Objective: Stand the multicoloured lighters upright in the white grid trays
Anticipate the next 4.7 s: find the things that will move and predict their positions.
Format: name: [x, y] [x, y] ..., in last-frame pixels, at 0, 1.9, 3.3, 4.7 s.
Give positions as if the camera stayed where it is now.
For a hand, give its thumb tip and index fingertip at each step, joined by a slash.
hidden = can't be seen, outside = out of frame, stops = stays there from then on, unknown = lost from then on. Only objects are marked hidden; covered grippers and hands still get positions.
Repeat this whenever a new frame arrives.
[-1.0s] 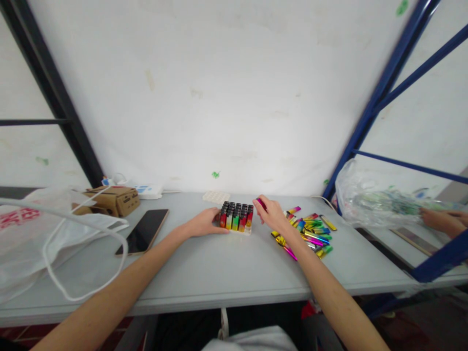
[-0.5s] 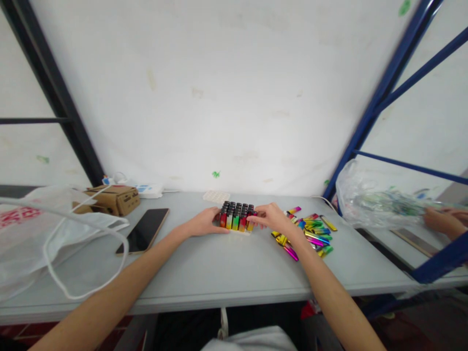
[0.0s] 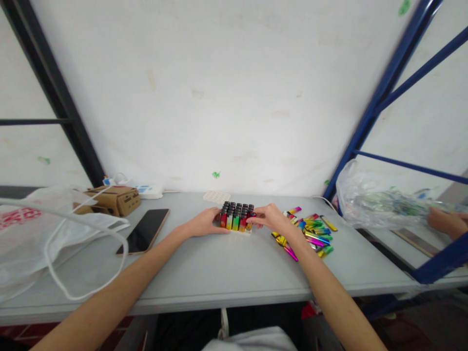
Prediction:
magenta and gold lighter: [295, 211] [290, 207] [266, 205] [258, 217]
right hand: [246, 221]/[253, 226] [287, 207]/[290, 206] [258, 202]/[264, 213] [254, 212]/[262, 221]

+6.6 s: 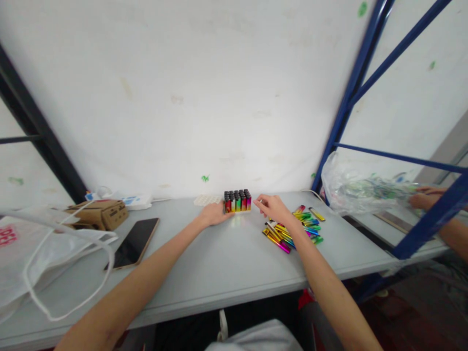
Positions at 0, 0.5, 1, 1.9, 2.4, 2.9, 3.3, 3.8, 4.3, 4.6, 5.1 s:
white grid tray: [207, 201] [207, 201] [209, 209] [237, 224] [235, 221] [232, 220] [233, 220] [233, 220] [234, 221] [236, 222] [237, 223]
silver and gold lighter: hidden hidden hidden [279, 231] [257, 188] [240, 202] [241, 205] [238, 210] [242, 207] [247, 208] [244, 212]
left hand: [235, 213]/[225, 203] [228, 208]/[222, 204] [209, 222]/[209, 215] [227, 233]/[224, 218] [227, 232]/[223, 219] [226, 231]/[221, 219] [227, 231]/[221, 220] [227, 231]/[221, 219] [226, 230]/[222, 219] [227, 233]/[223, 218] [229, 235]/[226, 219]
right hand: [254, 202]/[256, 209] [263, 204]/[265, 206] [263, 228]/[273, 228] [276, 237]/[274, 230] [252, 191]/[250, 193] [239, 196]/[236, 203] [236, 206]/[240, 206] [233, 207]/[238, 207] [241, 196]/[240, 210] [244, 199]/[251, 212] [242, 198]/[236, 207]

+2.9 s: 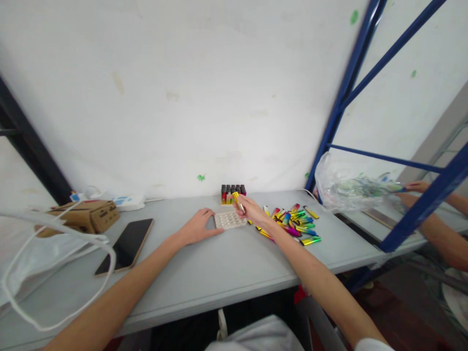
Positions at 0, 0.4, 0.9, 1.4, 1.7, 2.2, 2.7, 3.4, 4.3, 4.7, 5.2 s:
silver and gold lighter: [238, 202] [239, 204] [236, 210] [240, 206] [244, 207] [241, 211] [226, 208] [224, 212] stops
silver and gold lighter: [312, 213] [312, 213] [312, 213] [312, 213] [312, 213] [312, 213] [312, 213] [312, 213] [293, 192] [247, 192] [245, 206]
right hand: [237, 196]/[234, 203] [234, 205]/[238, 206] [231, 207]/[236, 207] [239, 196]/[238, 209] [242, 199]/[249, 211] [240, 197]/[233, 207] [227, 205]/[230, 204] [223, 209]/[223, 200] [288, 196]/[290, 196] [245, 191]/[245, 189] [241, 199]/[247, 211]

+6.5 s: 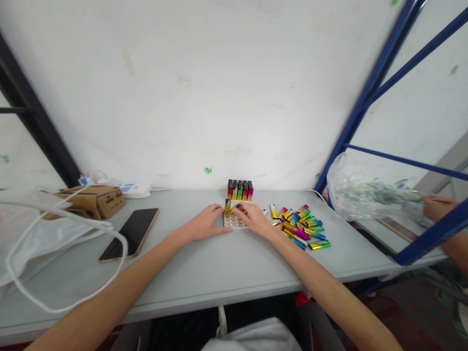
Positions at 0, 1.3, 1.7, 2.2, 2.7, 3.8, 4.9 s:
red and gold lighter: hidden [306, 203] [291, 196] [251, 192] [252, 203] [228, 214] [228, 212]
silver and gold lighter: [273, 212] [273, 212] [273, 212] [273, 212] [273, 212] [273, 212] [261, 196]
right hand: [233, 210]/[236, 215] [304, 200]/[311, 201] [288, 191]/[290, 196] [246, 190]/[246, 193] [245, 201]/[249, 211] [226, 214]/[231, 212] [258, 191]/[257, 192]

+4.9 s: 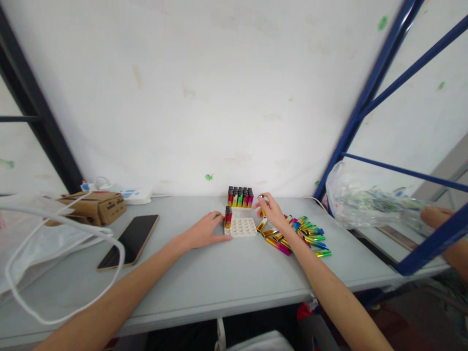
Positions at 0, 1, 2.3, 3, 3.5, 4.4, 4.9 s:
silver and gold lighter: [262, 203] [249, 213] [229, 223] [229, 223] [229, 223] [229, 223] hidden
silver and gold lighter: [262, 225] hidden hidden [258, 212] [252, 209] [238, 226] [229, 227]
right hand: [258, 199]/[257, 199] [249, 201]/[243, 211] [240, 211]/[245, 218] [254, 206]/[253, 209] [246, 208]/[254, 219] [236, 217]/[245, 226] [228, 230]/[232, 230]

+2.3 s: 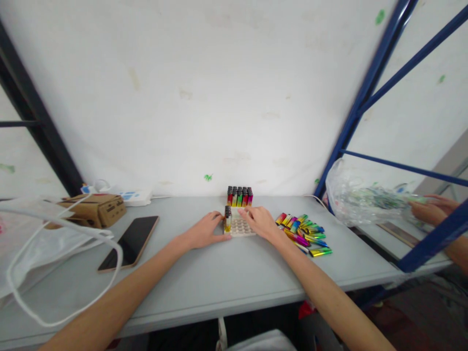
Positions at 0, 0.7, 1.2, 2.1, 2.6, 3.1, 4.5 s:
silver and gold lighter: hidden [258, 211] [252, 208] [237, 226] [229, 227] stops
right hand: [240, 211]/[244, 217] [253, 205]/[253, 208] [245, 208]/[253, 218] [235, 217]/[244, 226] [228, 230]/[232, 229] [261, 205]/[263, 208] [247, 207]/[254, 217]

